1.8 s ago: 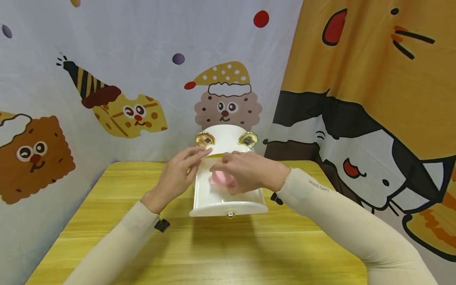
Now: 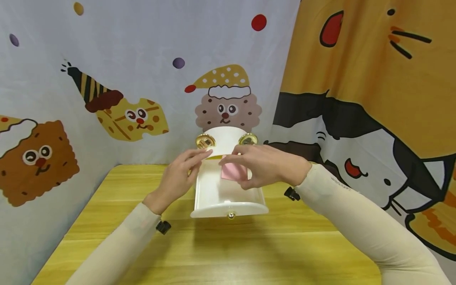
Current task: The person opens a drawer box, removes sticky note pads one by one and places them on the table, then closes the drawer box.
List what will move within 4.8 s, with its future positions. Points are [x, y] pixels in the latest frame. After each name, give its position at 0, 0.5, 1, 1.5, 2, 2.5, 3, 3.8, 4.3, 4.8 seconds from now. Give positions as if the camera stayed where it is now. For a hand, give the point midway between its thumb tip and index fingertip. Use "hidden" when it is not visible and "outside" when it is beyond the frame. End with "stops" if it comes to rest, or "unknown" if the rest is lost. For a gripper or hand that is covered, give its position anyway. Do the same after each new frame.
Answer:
pink sticky note pad: [234, 172] [240, 168] [248, 166] [256, 163] [262, 160] [268, 156] [274, 154] [277, 153] stops
right hand: [233, 176] [238, 173] [246, 170] [254, 167] [260, 164] [266, 160] [272, 156] [275, 155] stops

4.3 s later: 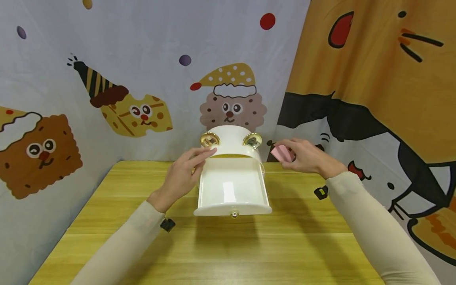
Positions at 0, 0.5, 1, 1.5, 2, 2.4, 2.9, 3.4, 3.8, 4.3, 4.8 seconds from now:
pink sticky note pad: [283, 154] [284, 156] [284, 156] [283, 158] [284, 160] [284, 162] [284, 166] [282, 169] [281, 171] stops
right hand: [280, 155] [281, 157] [282, 157] [282, 159] [282, 161] [282, 164] [282, 168] [280, 170] [281, 172] [281, 174] [281, 176]

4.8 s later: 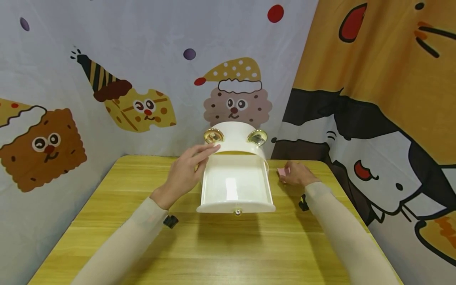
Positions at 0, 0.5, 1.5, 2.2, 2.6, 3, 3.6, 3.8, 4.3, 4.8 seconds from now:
right hand: [285, 174] [286, 177] [287, 175] [286, 169] [284, 166] [282, 165] [280, 164] [280, 165] [279, 166] [277, 169]

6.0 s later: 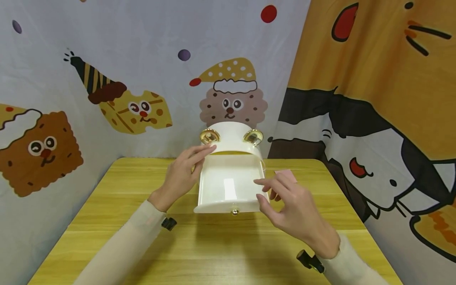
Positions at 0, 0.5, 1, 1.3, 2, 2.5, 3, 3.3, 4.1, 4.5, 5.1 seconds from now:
white arched drawer with gold knob: [232, 187] [232, 187] [232, 187] [232, 187] [233, 187] [233, 187] [232, 187] [232, 184] [232, 176] [232, 171] [231, 168]
right hand: [259, 192] [248, 206] [240, 216] [238, 217] [237, 218] [234, 218] [234, 216] [234, 211] [234, 196] [234, 189] [232, 181]

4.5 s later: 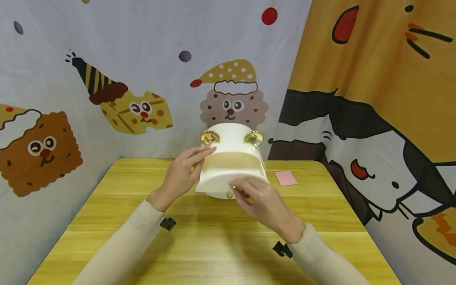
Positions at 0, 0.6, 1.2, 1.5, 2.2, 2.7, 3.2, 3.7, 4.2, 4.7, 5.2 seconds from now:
white arched drawer with gold knob: [232, 173] [232, 169] [232, 165] [232, 163] stops
right hand: [234, 190] [233, 182] [232, 176] [232, 173] [231, 169] [231, 168] [231, 172] [230, 179] [230, 182] stops

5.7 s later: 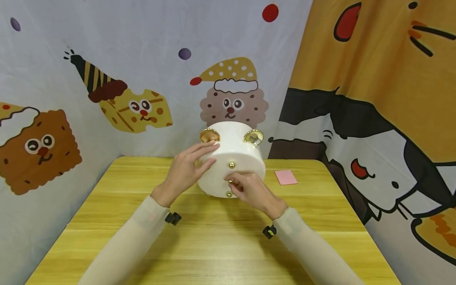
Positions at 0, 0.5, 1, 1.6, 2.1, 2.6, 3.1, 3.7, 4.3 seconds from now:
white rectangular drawer with gold knob: [230, 180] [230, 180] [231, 180] [231, 181] [231, 183] [231, 184] [232, 186] [232, 188] [233, 191]
right hand: [228, 184] [228, 184] [228, 186] [228, 188] [228, 192] [229, 195] [229, 199] [231, 204] [233, 208]

